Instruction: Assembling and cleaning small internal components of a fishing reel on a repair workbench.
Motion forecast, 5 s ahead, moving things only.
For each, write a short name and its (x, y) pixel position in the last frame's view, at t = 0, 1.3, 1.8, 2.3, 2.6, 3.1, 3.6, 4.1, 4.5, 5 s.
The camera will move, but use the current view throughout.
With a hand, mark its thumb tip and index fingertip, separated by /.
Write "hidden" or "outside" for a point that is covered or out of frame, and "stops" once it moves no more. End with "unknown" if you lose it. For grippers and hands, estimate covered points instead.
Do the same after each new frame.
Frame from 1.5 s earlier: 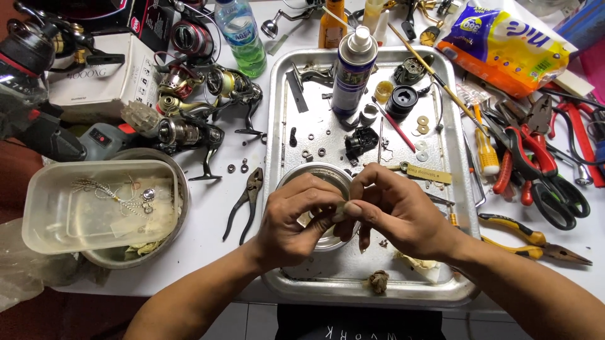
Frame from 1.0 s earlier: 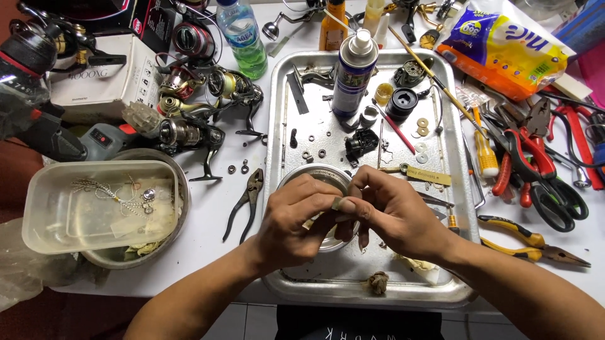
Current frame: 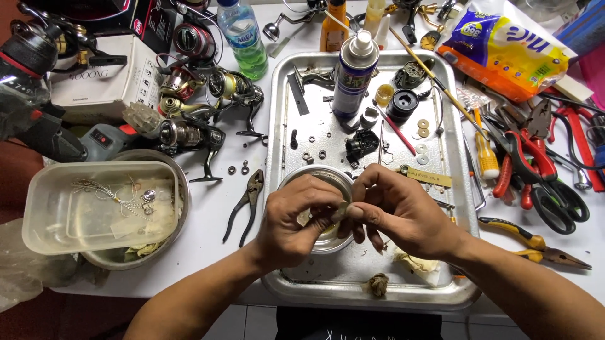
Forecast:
small metal reel part: (342, 207) hidden (334, 198) hidden hidden hidden hidden hidden hidden hidden
gray-green sandpaper strip: (341, 212) (337, 212) (363, 190) (338, 203) (338, 207) (339, 213) (336, 206) (340, 212) (337, 206) (337, 205)
left hand: (343, 209)/(345, 208) (345, 209)/(348, 208) (332, 194)/(335, 192) (352, 216)/(353, 211) (344, 206)/(347, 204) (343, 210)/(347, 213) (349, 212)/(353, 212) (347, 211)/(352, 211) (349, 211)/(350, 213) (345, 207)/(347, 209)
right hand: (349, 209)/(353, 206) (343, 208)/(344, 205) (372, 189)/(369, 195) (347, 204)/(353, 218) (345, 207)/(352, 223) (345, 211)/(352, 228) (344, 203)/(352, 224) (341, 208)/(352, 225) (346, 204)/(354, 225) (345, 201)/(352, 220)

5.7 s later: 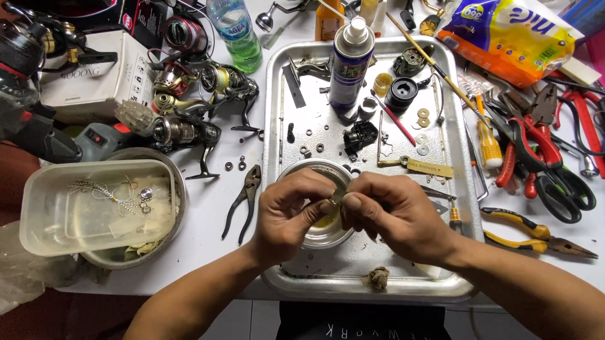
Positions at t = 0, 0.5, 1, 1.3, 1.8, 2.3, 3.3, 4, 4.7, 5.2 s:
small metal reel part: (334, 202) (338, 204) (341, 205) (346, 205) (352, 209) (348, 209) hidden hidden (335, 206) (336, 211)
gray-green sandpaper strip: (340, 196) (334, 204) (348, 198) (358, 187) (370, 193) (371, 193) (337, 209) (339, 213) (344, 214) (339, 208)
left hand: (336, 201)/(338, 194) (340, 203)/(343, 205) (343, 204)/(347, 200) (345, 205)/(346, 200) (350, 215)/(350, 208) (344, 210)/(343, 205) (341, 209)/(344, 203) (337, 206)/(341, 206) (336, 205)/(335, 204) (343, 210)/(340, 209)
right hand: (348, 195)/(344, 214) (337, 201)/(347, 219) (350, 192)/(347, 211) (363, 198)/(354, 189) (359, 207)/(356, 200) (358, 214)/(357, 201) (343, 205)/(352, 236) (341, 209)/(348, 238) (351, 203)/(349, 230) (339, 204)/(344, 231)

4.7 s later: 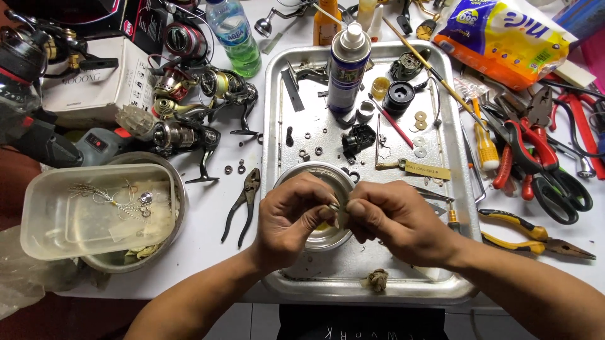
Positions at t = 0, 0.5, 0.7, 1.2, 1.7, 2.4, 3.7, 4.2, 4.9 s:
small metal reel part: (334, 208) (335, 213) (333, 210) (323, 194) (337, 209) (325, 195) (341, 213) hidden hidden
gray-green sandpaper strip: (342, 216) (338, 210) (337, 208) (343, 200) (339, 202) (350, 191) (360, 203) (342, 218) (334, 207)
left hand: (334, 207)/(334, 206) (341, 212)/(338, 211) (336, 210)/(335, 207) (322, 191)/(323, 190) (342, 210)/(338, 206) (323, 194)/(325, 193) (340, 211)/(337, 210) (339, 210)/(343, 213) (343, 209)/(342, 207)
right hand: (350, 204)/(348, 232) (338, 205)/(343, 233) (336, 203)/(338, 227) (348, 194)/(345, 220) (340, 201)/(346, 231) (356, 188)/(348, 220) (364, 201)/(367, 234) (351, 216)/(356, 244) (342, 203)/(348, 234)

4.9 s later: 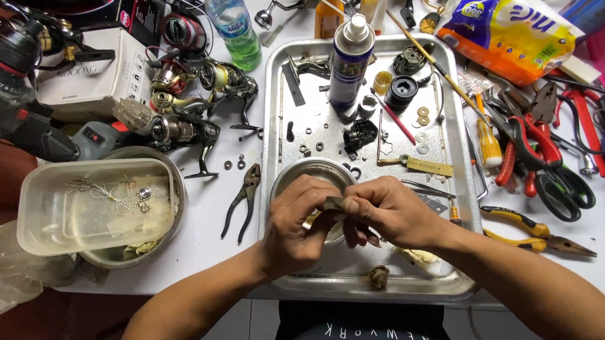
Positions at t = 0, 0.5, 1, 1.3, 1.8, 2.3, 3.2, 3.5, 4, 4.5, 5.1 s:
small metal reel part: hidden hidden (325, 191) (329, 195) (337, 202) (346, 210) (346, 209) (346, 211) (341, 206) (343, 210) hidden
gray-green sandpaper strip: (335, 204) (333, 202) (364, 174) (341, 208) (339, 213) (357, 212) (391, 210) (384, 217) (361, 198) (348, 208) (344, 209)
left hand: (344, 206)/(343, 204) (343, 205)/(341, 203) (324, 190)/(325, 187) (344, 206)/(341, 203) (343, 206)/(344, 208) (344, 209)/(343, 202) (342, 213)/(342, 205) (342, 212)/(343, 204) (338, 205)/(342, 201) (340, 207)/(347, 206) (341, 209)/(348, 210)
right hand: (343, 200)/(349, 231) (338, 202)/(344, 232) (370, 174)/(367, 209) (344, 203)/(355, 238) (341, 209)/(345, 239) (361, 218)/(356, 199) (356, 208)/(351, 203) (351, 211)/(347, 206) (375, 197)/(363, 209) (354, 206)/(362, 223) (342, 215)/(351, 227)

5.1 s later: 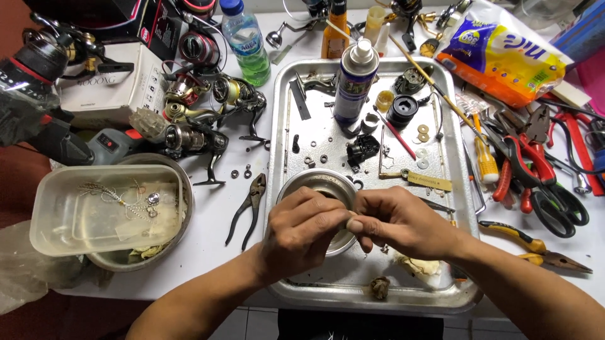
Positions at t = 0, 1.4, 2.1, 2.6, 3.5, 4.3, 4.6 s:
gray-green sandpaper strip: (349, 218) (334, 210) (363, 180) (341, 203) (330, 220) (343, 224) (369, 167)
left hand: (348, 217)/(354, 219) (335, 217)/(345, 211) (333, 201)/(337, 200) (345, 214)/(345, 214) (346, 215)/(353, 218) (334, 211)/(338, 208) (334, 210)/(339, 203)
right hand: (347, 223)/(355, 236) (349, 214)/(345, 235) (379, 183)/(371, 211) (363, 213)/(357, 216) (341, 221)/(349, 235) (348, 218)/(348, 234) (394, 182)/(387, 200)

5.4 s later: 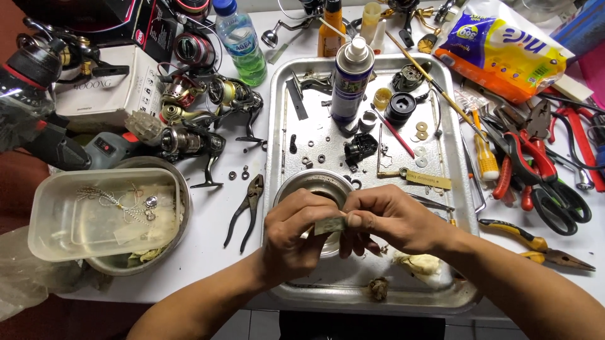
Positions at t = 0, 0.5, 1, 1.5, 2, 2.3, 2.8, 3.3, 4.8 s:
small metal reel part: (336, 211) (336, 213) hidden hidden hidden hidden hidden (344, 223) (344, 226)
gray-green sandpaper strip: (330, 225) (371, 171) (338, 212) (340, 206) (343, 208) (332, 227) (327, 238) (348, 220) (350, 225)
left hand: (329, 218)/(339, 215) (336, 211)/(338, 210) (344, 215)/(347, 211) (345, 211)/(345, 202) (339, 210)/(341, 209) (342, 215)/(348, 218) (343, 230)/(350, 224) (341, 215)/(345, 218) (342, 223)/(345, 225)
right hand: (346, 221)/(350, 235) (387, 169)/(375, 196) (353, 207)/(352, 221) (353, 202)/(348, 215) (361, 200)/(363, 213) (349, 218)/(349, 230) (344, 223)/(349, 232) (348, 206)/(352, 225) (355, 219)/(356, 240)

